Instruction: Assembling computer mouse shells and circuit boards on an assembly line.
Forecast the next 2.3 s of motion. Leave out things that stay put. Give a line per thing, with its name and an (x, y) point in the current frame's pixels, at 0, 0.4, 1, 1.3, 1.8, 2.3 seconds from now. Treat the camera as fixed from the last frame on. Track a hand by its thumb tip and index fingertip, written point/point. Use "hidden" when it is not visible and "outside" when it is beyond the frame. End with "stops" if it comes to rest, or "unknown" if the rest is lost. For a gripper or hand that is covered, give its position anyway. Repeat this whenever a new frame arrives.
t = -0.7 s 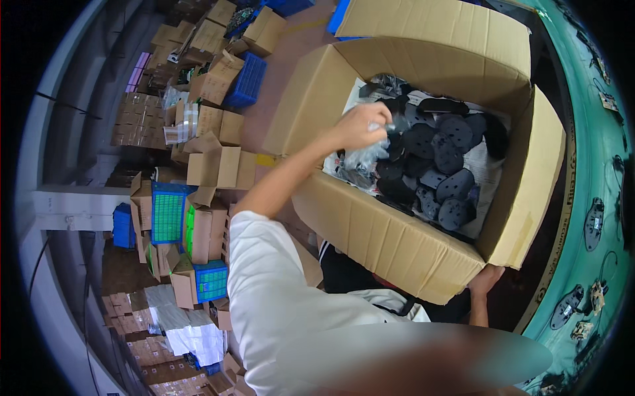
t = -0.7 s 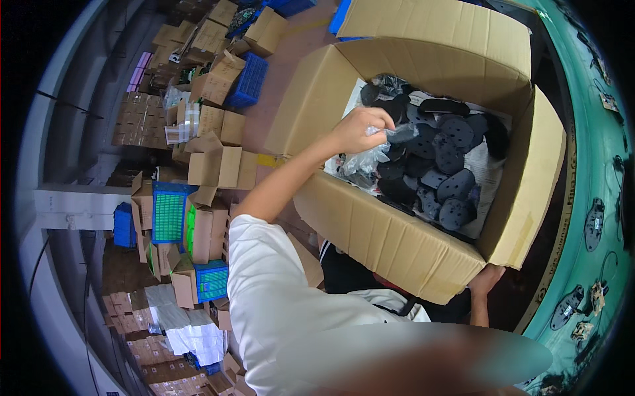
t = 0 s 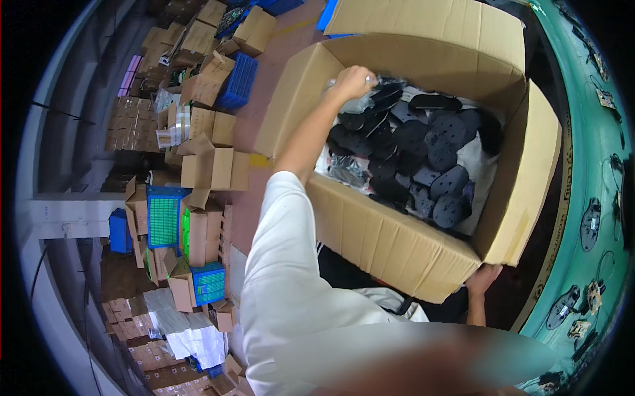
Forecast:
crumpled clear plastic bag: (363, 97) (362, 122) (318, 159) (301, 158) (295, 143) (319, 170)
clear plastic parts bag: (348, 170) (348, 170) (354, 169) (355, 127) (329, 116) (342, 166)
left hand: (372, 81)/(370, 79) (346, 103)/(340, 99) (349, 169)/(349, 163) (324, 130)/(322, 133) (304, 108)/(303, 111) (305, 116)/(317, 116)
right hand: (475, 258)/(486, 247) (474, 248)/(483, 243) (473, 253)/(483, 243) (479, 252)/(491, 244) (470, 250)/(482, 242) (474, 268)/(481, 265)

